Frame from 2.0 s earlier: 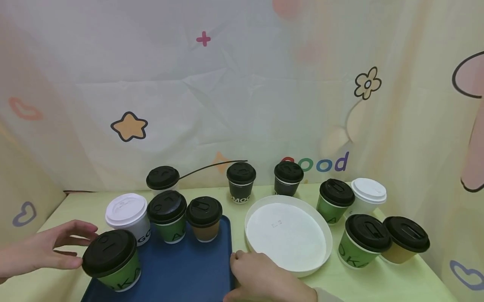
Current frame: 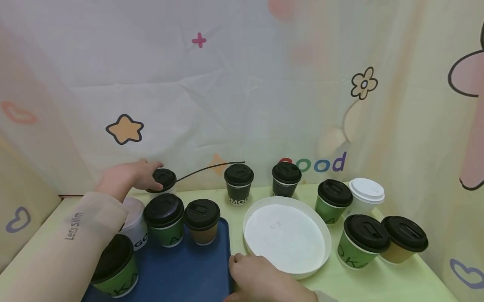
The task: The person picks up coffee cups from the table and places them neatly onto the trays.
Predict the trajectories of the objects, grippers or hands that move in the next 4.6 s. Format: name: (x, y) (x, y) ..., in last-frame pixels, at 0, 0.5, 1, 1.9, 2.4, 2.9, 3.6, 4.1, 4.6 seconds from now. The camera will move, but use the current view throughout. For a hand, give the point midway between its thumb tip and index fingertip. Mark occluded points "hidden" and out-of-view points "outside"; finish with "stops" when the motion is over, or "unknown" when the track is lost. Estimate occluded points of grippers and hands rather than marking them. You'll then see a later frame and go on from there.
white coffee cup with black lid: (163, 184) (164, 183) (162, 184) (182, 170) (199, 164) (203, 188) (174, 266) (168, 270) (162, 267)
left hand: (168, 175) (172, 179) (170, 178) (189, 162) (203, 159) (211, 179) (188, 256) (182, 261) (172, 256)

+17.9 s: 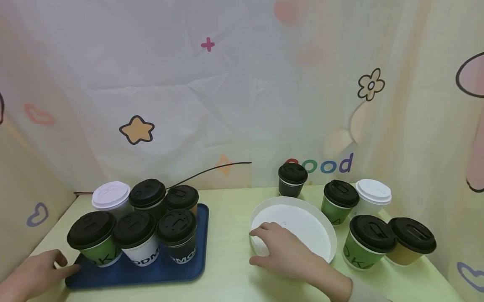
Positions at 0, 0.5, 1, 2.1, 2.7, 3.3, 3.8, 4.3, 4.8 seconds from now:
round white tray: (293, 234) (293, 234) (291, 236) (285, 236) (283, 241) (279, 250) stops
right hand: (251, 241) (286, 230) (302, 216) (311, 222) (311, 220) (308, 223) (303, 222) (301, 228) (313, 253)

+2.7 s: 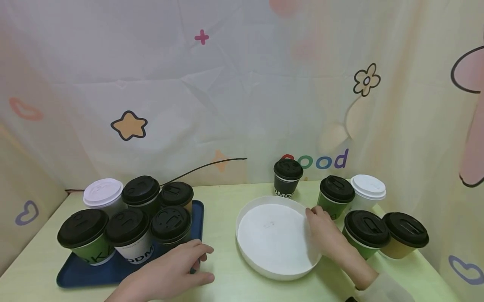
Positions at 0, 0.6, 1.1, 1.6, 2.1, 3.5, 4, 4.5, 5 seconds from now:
round white tray: (278, 237) (274, 246) stops
green coffee cup with black lid: (365, 236) (365, 236) (365, 236) (365, 236) (365, 236) (363, 236) (362, 234) (359, 232) (334, 221)
left hand: (218, 259) (234, 241) (238, 240) stops
right hand: (306, 217) (303, 219) (299, 218) (297, 224) (308, 249) (351, 246) (350, 231) (348, 229) (322, 221)

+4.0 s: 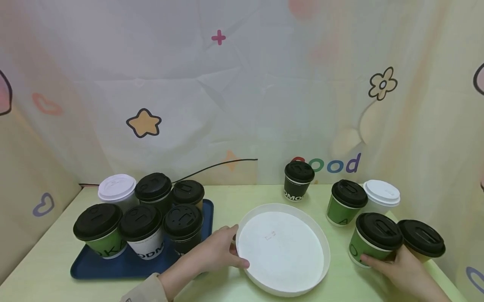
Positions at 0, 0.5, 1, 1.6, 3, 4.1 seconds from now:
green coffee cup with black lid: (374, 240) (372, 238) (347, 225) (293, 230) (252, 226) (251, 226)
right hand: (362, 236) (360, 234) (334, 225) (287, 230) (251, 226) (273, 235)

